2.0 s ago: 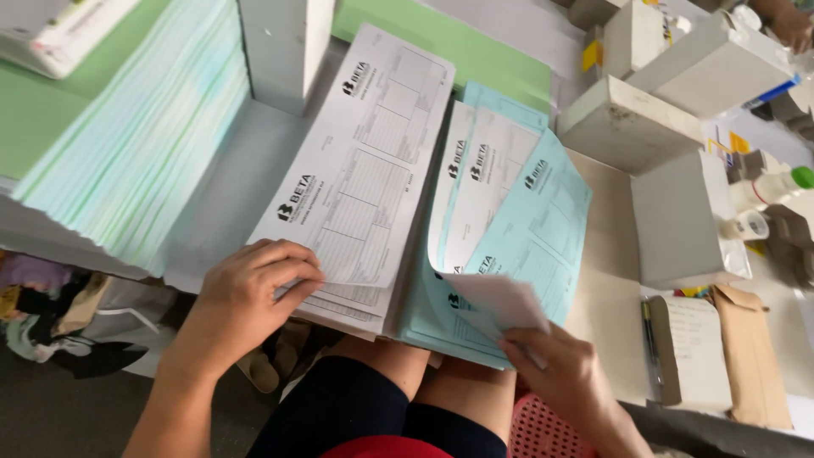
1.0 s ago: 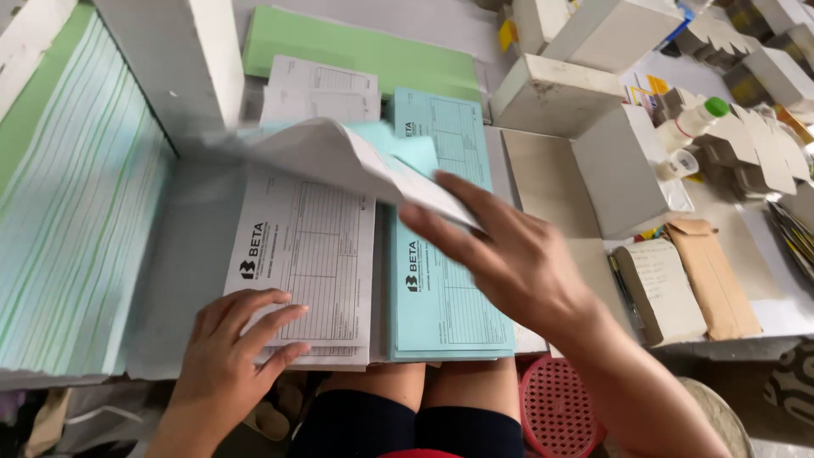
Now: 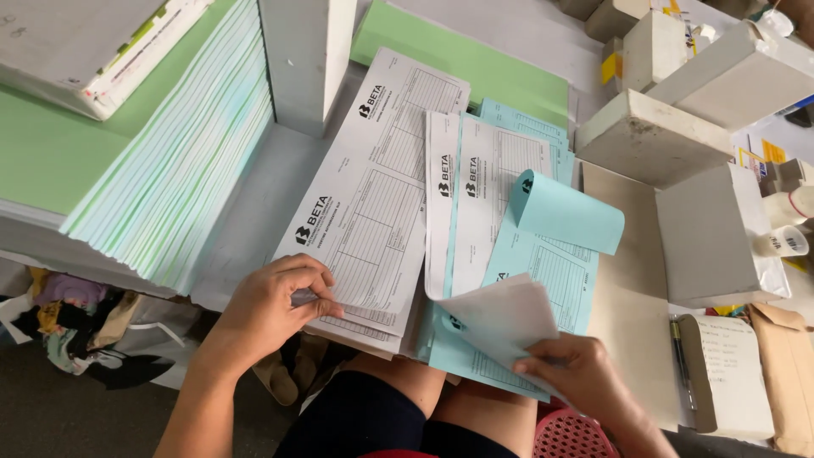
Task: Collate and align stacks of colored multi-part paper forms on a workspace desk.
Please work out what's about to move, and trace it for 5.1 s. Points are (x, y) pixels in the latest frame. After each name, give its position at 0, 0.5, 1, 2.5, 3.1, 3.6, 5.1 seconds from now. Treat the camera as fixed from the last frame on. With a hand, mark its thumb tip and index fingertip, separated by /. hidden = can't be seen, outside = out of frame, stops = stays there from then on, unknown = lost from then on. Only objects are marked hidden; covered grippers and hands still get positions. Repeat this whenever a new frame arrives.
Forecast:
bunch of white and blue paper forms: (506, 242) (475, 140) (424, 165) (446, 124) (467, 148) (531, 253) (456, 161)
left hand: (337, 312)/(323, 303) (349, 308)/(349, 299) (362, 310)/(334, 259) (348, 301)/(354, 289) (356, 336)/(344, 300) (343, 312)/(337, 305) (341, 308)/(314, 261)
right hand: (515, 365)/(525, 366) (505, 281)/(453, 231) (507, 268)/(471, 233) (467, 250)/(475, 229) (527, 270)/(495, 236) (524, 396)/(522, 389) (459, 250)/(441, 225)

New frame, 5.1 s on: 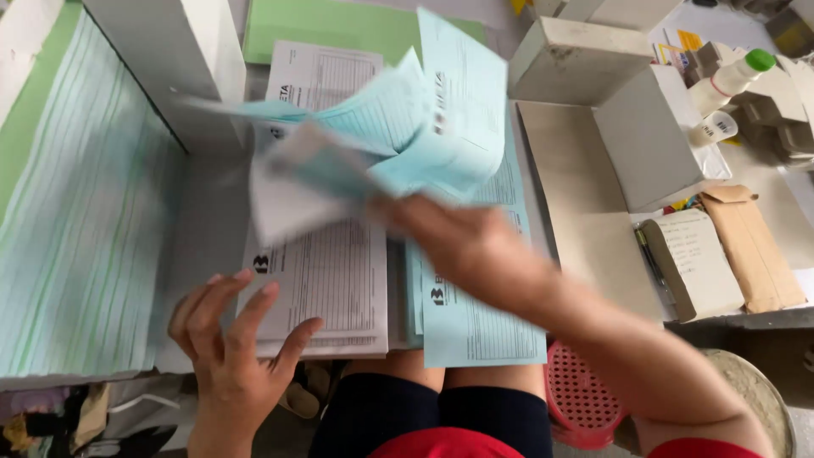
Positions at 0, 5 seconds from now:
bunch of white and blue paper forms: (382, 140) (519, 45)
left hand: (315, 323)/(269, 288) (312, 79)/(268, 32)

